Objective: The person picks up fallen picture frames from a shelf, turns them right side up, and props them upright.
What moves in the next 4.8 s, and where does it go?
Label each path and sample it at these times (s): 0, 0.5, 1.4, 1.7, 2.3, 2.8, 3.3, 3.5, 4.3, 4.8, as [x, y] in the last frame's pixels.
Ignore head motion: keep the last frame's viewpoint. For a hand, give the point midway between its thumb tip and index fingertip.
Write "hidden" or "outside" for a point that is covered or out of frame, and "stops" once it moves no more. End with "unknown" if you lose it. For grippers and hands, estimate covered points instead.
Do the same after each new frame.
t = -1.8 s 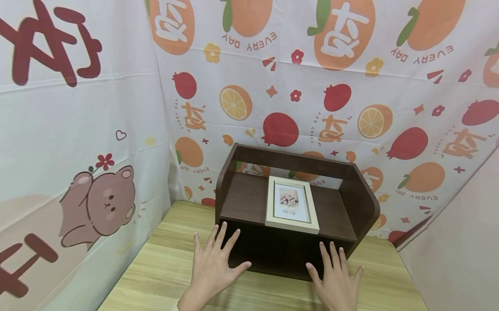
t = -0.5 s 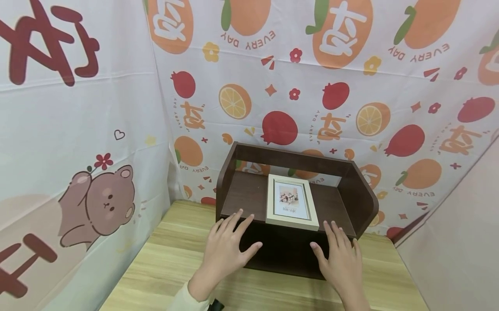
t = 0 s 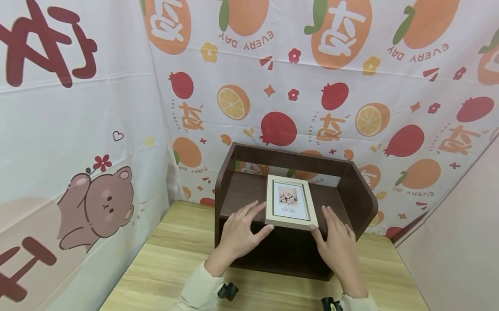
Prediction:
cream wooden picture frame: [290, 201] [290, 201] [290, 201] [290, 201] [290, 202] [290, 202] [291, 199] [291, 198] [291, 194] [293, 190]
left hand: [256, 216] [262, 208] [260, 207] [258, 206] [258, 207] [257, 207] [256, 206] [256, 207] [256, 204] [255, 201]

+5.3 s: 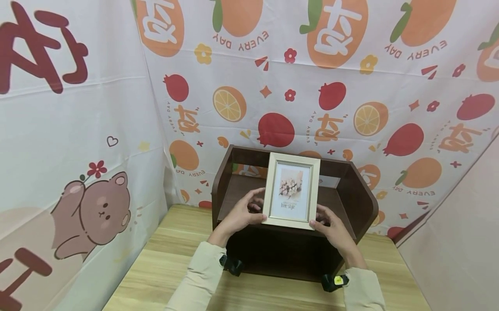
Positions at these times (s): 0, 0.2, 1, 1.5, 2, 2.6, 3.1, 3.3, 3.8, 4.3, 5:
cream wooden picture frame: [292, 191] [292, 190] [294, 191] [294, 192] [295, 193] [298, 198] stops
left hand: [253, 203] [253, 202] [253, 205] [253, 206] [253, 208] [253, 215] [253, 215] [254, 215] [255, 220] [255, 222] [257, 224]

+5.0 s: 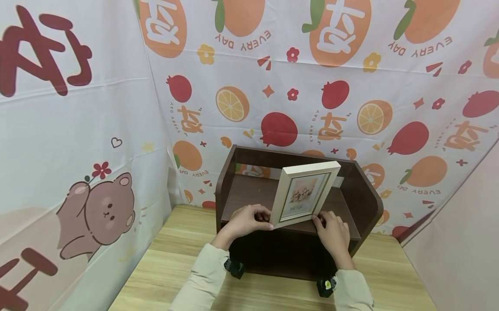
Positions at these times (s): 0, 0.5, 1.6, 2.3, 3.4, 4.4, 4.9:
left hand: [261, 223] [262, 225] [261, 223] [262, 225] [261, 224] [269, 225] [275, 226]
right hand: [302, 218] [303, 216] [308, 198] [283, 180] [276, 176] [287, 179] [292, 179]

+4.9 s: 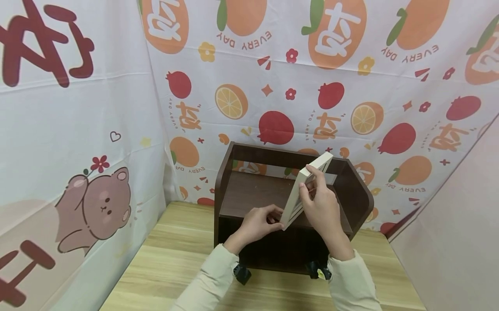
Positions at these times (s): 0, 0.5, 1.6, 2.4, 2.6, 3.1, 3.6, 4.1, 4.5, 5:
cream wooden picture frame: [304, 190] [309, 190] [317, 190] [318, 188] [318, 187] [318, 188] [317, 188] [312, 187] [308, 186] [307, 186]
left hand: [272, 221] [279, 223] [292, 223] [295, 221] [295, 221] [292, 220] [286, 217] [275, 214] [271, 210] [270, 209]
right hand: [291, 175] [296, 177] [313, 178] [317, 176] [314, 175] [315, 175] [312, 175] [302, 175] [293, 175] [291, 175]

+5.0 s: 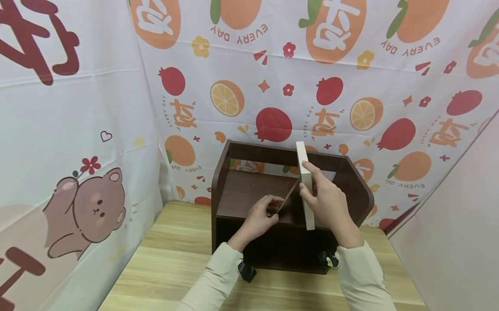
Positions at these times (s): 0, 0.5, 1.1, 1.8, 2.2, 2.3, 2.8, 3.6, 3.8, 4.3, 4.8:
left hand: [269, 209] [269, 208] [268, 206] [266, 201] [266, 197] [266, 197] [265, 196] [263, 202] [267, 207] [281, 217] [283, 215]
right hand: [290, 174] [289, 174] [286, 173] [285, 171] [283, 167] stops

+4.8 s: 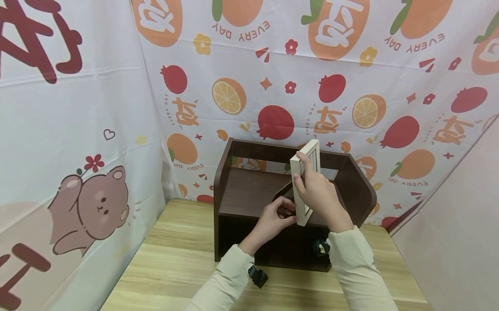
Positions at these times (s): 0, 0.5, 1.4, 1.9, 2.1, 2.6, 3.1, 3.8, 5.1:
cream wooden picture frame: [306, 183] [306, 183] [306, 184] [305, 183] [305, 183] [303, 183] [302, 183] [299, 183] [291, 181]
left hand: [285, 213] [286, 211] [287, 209] [283, 209] [281, 209] [276, 207] [271, 206] [265, 204] [253, 196]
right hand: [283, 165] [283, 165] [281, 165] [278, 164] [277, 163] [273, 162] [271, 160] [277, 154] [302, 152]

